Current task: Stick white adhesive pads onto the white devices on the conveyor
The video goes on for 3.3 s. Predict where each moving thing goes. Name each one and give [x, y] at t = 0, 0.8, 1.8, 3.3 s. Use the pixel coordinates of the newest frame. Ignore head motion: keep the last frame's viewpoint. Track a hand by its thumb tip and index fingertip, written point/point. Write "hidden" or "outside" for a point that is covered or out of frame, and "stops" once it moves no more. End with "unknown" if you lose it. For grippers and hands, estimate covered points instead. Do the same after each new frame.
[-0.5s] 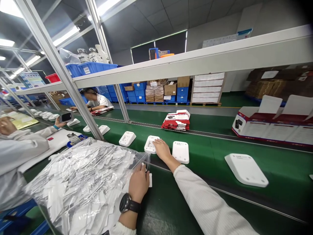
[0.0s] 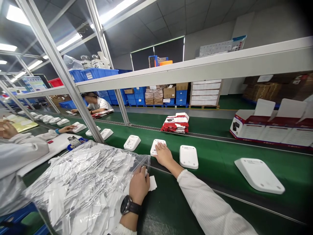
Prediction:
white adhesive pad: [145, 172] [154, 169] hidden hidden
white adhesive pad: [152, 183] [152, 183] [153, 183] [154, 170]
left hand: [147, 173]/[147, 166] [150, 167]/[149, 165] [157, 184]/[152, 178] [154, 168]/[153, 166]
right hand: [154, 155]/[155, 145] [161, 181]/[158, 165] [159, 147]/[156, 146] [160, 177]/[159, 163]

